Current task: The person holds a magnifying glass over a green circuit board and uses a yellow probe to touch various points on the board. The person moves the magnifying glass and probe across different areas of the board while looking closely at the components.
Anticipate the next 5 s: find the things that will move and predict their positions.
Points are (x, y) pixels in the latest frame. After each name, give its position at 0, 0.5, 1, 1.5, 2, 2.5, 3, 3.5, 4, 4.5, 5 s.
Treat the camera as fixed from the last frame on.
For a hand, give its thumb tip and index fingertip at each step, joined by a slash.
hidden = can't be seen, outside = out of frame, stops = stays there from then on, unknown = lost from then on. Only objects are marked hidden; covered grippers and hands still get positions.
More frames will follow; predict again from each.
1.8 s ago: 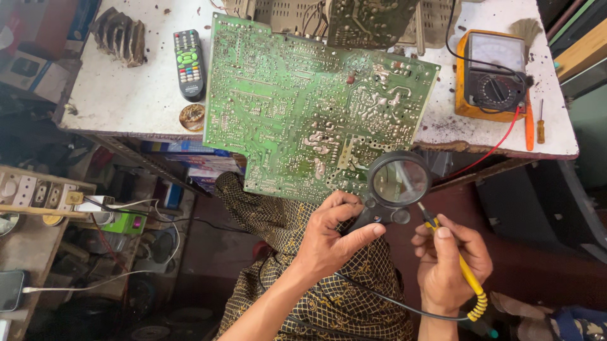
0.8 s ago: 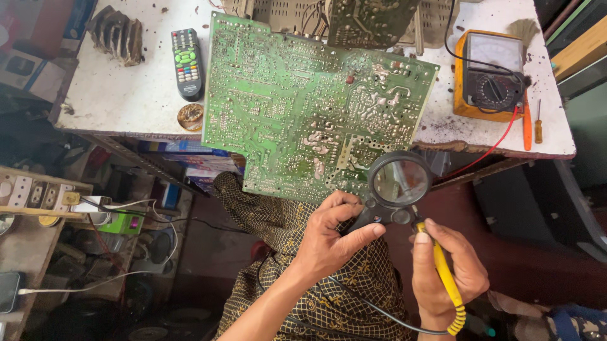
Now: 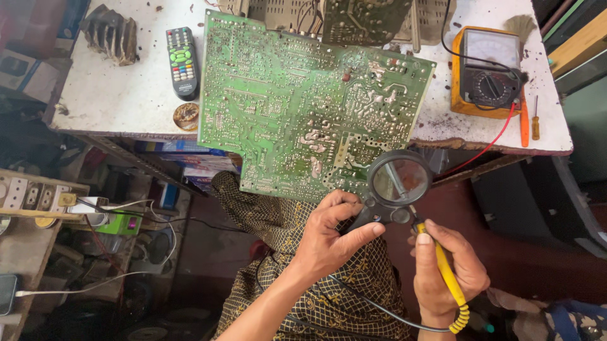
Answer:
right hand: (424, 234)/(430, 224) (417, 232)/(424, 222) (414, 233)/(423, 221) (422, 237)/(428, 227) (444, 228)/(438, 221) (440, 227)/(428, 218) stops

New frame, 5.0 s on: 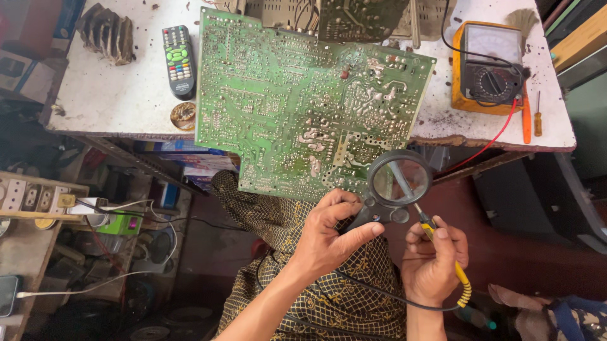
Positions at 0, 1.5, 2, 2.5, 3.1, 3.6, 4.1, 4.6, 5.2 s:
black magnifying glass: (391, 190) (390, 191) (390, 191) (391, 191) (397, 194) (396, 198) (380, 196) (358, 197) (356, 199)
yellow-handled probe (soldering iron): (443, 246) (440, 246) (440, 246) (444, 248) (456, 254) (452, 257) (449, 259) (436, 256) (428, 260)
left hand: (380, 232)/(365, 215) (378, 232)/(365, 215) (378, 232)/(365, 215) (379, 232)/(366, 216) (383, 235)/(371, 219) (382, 239)/(369, 221) (367, 238)/(354, 221) (350, 240)/(339, 222) (349, 242)/(338, 223)
right hand: (442, 232)/(437, 224) (441, 230)/(433, 222) (441, 229)/(433, 221) (448, 232)/(439, 224) (459, 239)/(453, 231) (453, 241)/(447, 234) (452, 244)/(445, 234) (438, 242)/(429, 229) (423, 244)/(421, 234)

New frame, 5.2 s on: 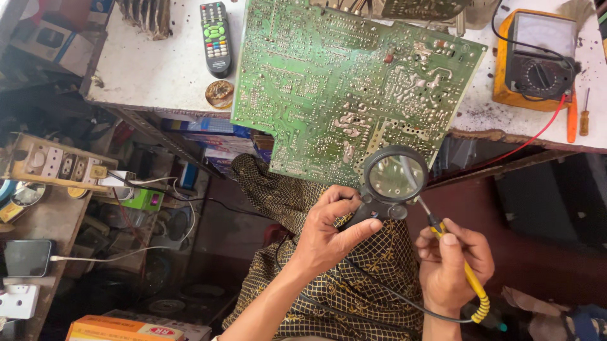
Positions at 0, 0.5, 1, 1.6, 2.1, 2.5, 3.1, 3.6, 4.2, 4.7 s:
black magnifying glass: (388, 187) (379, 189) (366, 187) (388, 188) stops
yellow-handled probe (soldering iron): (454, 252) (604, 229) (602, 138) (455, 218) (447, 205) (448, 200) (461, 204) (462, 202) (467, 209) (449, 208)
left hand: (378, 229)/(367, 209) (367, 228)/(361, 214) (359, 222)/(353, 207) (376, 229)/(363, 211) stops
right hand: (450, 236)/(449, 226) outside (588, 121)/outside (419, 206)/(445, 204) (412, 194)/(437, 191) (415, 193)/(436, 190) (424, 194)/(450, 194) (427, 190)/(452, 190) (429, 193)/(459, 197) (413, 196)/(438, 196)

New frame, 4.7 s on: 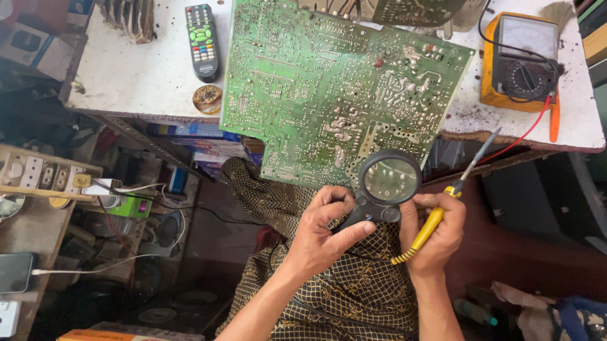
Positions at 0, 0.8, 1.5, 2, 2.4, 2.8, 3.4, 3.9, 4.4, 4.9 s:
yellow-handled probe (soldering iron): (440, 210) (586, 164) (494, 272) (446, 262) (444, 260) (441, 257) (441, 257) (441, 258) (442, 258) (434, 260)
left hand: (372, 232)/(356, 214) (374, 232)/(360, 216) (378, 234)/(364, 213) (380, 236)/(369, 215) (379, 235)/(367, 215) (378, 236)/(367, 214) (380, 236)/(368, 216) (377, 236)/(365, 215) (376, 236)/(363, 215) (372, 235)/(356, 215)
right hand: (405, 199)/(429, 198) (577, 134)/(577, 142) (494, 255)/(493, 248) (434, 247)/(437, 236) (429, 242)/(431, 231) (426, 239)/(428, 228) (429, 240)/(430, 229) (427, 240)/(428, 230) (428, 240)/(429, 230) (420, 242)/(423, 230)

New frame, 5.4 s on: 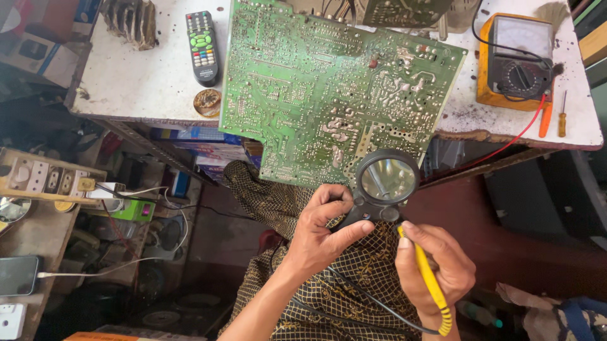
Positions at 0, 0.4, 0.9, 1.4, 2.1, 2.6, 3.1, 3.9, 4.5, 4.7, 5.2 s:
yellow-handled probe (soldering iron): (419, 257) (413, 260) (414, 260) (412, 259) (414, 259) (417, 259) (444, 245) (443, 234) (436, 231) stops
right hand: (406, 236)/(409, 223) (396, 236)/(401, 223) (398, 237)/(403, 223) (396, 235)/(400, 223) (399, 237)/(402, 223) (407, 241)/(410, 227) (437, 230)/(434, 220) (441, 215)/(428, 207) (438, 211)/(420, 205) (439, 211)/(421, 205) (436, 213)/(423, 208)

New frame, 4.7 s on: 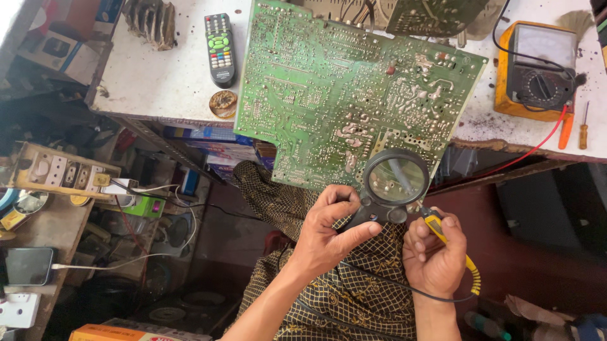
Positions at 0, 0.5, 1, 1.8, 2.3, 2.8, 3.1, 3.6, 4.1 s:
black magnifying glass: (389, 189) (388, 190) (378, 185) (377, 184) (371, 183) stops
yellow-handled probe (soldering iron): (449, 240) (449, 241) (449, 242) (439, 236) (436, 235) stops
left hand: (377, 231)/(364, 214) (377, 232)/(362, 214) (368, 228)/(356, 209) (366, 226)/(355, 209) (362, 227)/(354, 207) stops
right hand: (451, 220)/(433, 213) (449, 221)/(436, 216) (453, 225)/(440, 217) (435, 215)/(426, 208) (435, 216)/(423, 210) (431, 216)/(423, 210) stops

